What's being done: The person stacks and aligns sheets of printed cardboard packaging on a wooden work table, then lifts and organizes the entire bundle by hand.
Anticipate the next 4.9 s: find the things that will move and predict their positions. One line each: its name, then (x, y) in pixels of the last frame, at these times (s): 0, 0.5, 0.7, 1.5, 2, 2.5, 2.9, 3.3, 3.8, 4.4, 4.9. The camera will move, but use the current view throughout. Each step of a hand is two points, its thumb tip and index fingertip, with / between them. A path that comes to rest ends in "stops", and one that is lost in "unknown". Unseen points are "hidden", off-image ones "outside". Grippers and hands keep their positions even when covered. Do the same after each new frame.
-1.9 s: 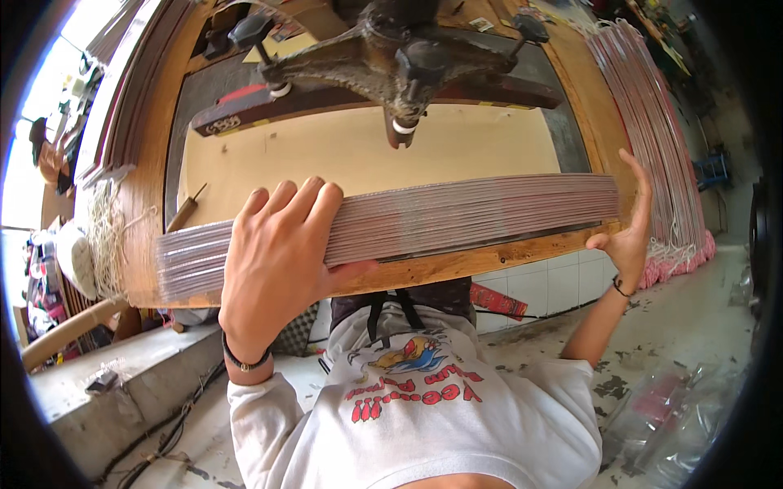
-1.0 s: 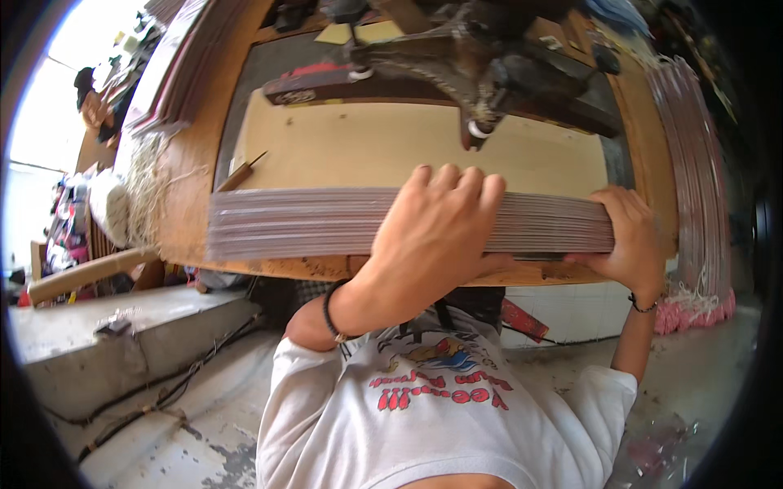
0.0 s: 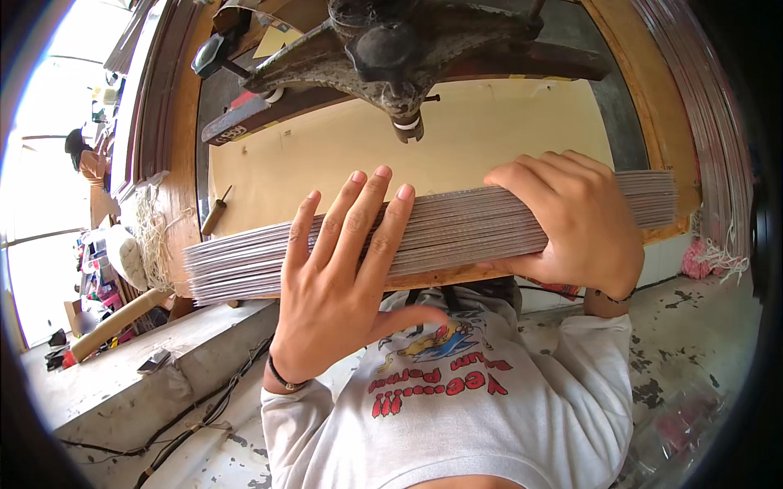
stack of long red printed packaging sheets: (434, 232) (439, 235) (435, 239) (448, 240) (444, 218) (428, 199) (418, 215) (425, 189) (424, 200) (424, 196) (428, 208)
left hand: (435, 317)/(393, 188) (410, 270)/(376, 213) (408, 271)/(384, 211) (399, 280)/(379, 215) (420, 260)/(379, 190) (416, 236)/(366, 170) (428, 257)/(371, 199) (419, 230)/(360, 162) (421, 241)/(364, 171) (418, 237)/(363, 173) (422, 244)/(365, 181)
right hand: (487, 263)/(501, 183) (493, 259)/(503, 185) (508, 254)/(504, 185) (517, 251)/(503, 188) (512, 234)/(501, 167) (495, 223)/(500, 140) (495, 240)/(506, 165) (492, 214)/(500, 125) (491, 222)/(498, 134) (487, 230)/(496, 138) (491, 237)/(502, 147)

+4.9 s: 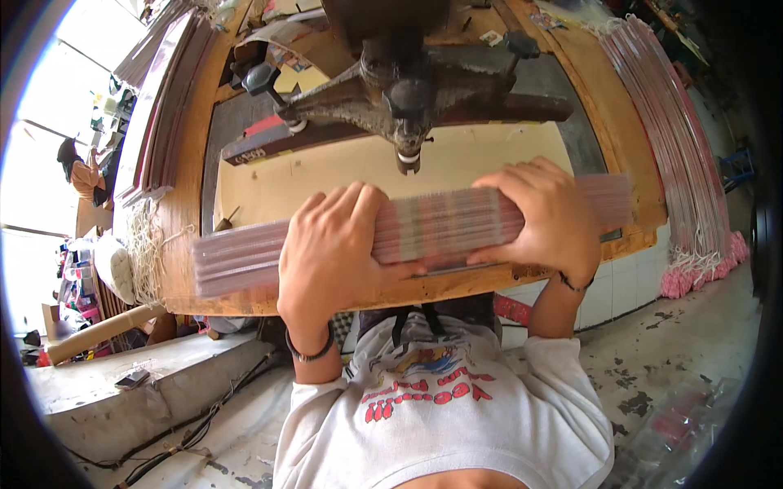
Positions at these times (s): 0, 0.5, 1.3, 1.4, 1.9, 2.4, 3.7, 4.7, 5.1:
stack of long red printed packaging sheets: (422, 229) (427, 243) (422, 237) (417, 217) (428, 231) (429, 241) (360, 261) stops
left hand: (417, 260)/(372, 204) (418, 275)/(376, 226) (415, 257)/(369, 208) (411, 247)/(365, 199) (415, 266)/(371, 218) (416, 274)/(377, 222) (265, 324)/(212, 237) (271, 318)/(219, 235) (269, 319)/(208, 231)
right hand: (475, 253)/(482, 178) (478, 264)/(488, 203) (473, 246)/(481, 172) (470, 240)/(478, 167) (485, 257)/(491, 186) (560, 244)/(586, 190) (602, 243)/(628, 174) (624, 239)/(635, 179) (629, 240)/(629, 179)

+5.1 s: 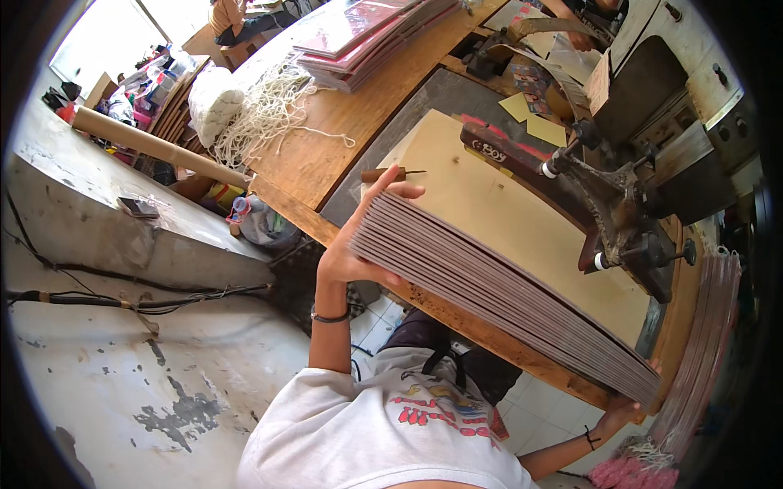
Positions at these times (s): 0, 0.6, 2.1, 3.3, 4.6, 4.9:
stack of long red printed packaging sheets: (492, 296) (491, 300) (499, 293) (495, 292) (514, 299) (511, 299)
left hand: (397, 291)/(395, 166) (394, 295)/(394, 171) (399, 284)/(398, 190) (395, 275)/(389, 189) (434, 223)/(424, 179) (436, 221)/(420, 179)
right hand: (639, 406)/(660, 368) (635, 403)/(657, 370) (624, 378)/(636, 373) (620, 379)/(632, 376) (628, 361)/(653, 343) (628, 362)/(653, 344)

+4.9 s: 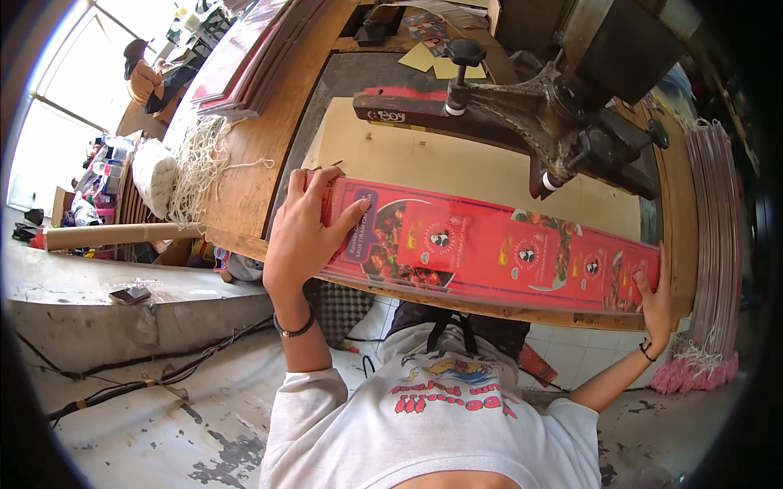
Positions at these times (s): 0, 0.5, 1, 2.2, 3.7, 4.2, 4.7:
left hand: (363, 206)/(335, 172) (363, 206)/(335, 159) (345, 5)/(354, 1) (346, 92)/(343, 87) unknown
right hand: (639, 271)/(660, 244) (650, 267)/(673, 232) (490, 375)/(526, 350) (444, 342)/(451, 338) (439, 346)/(450, 337) stops

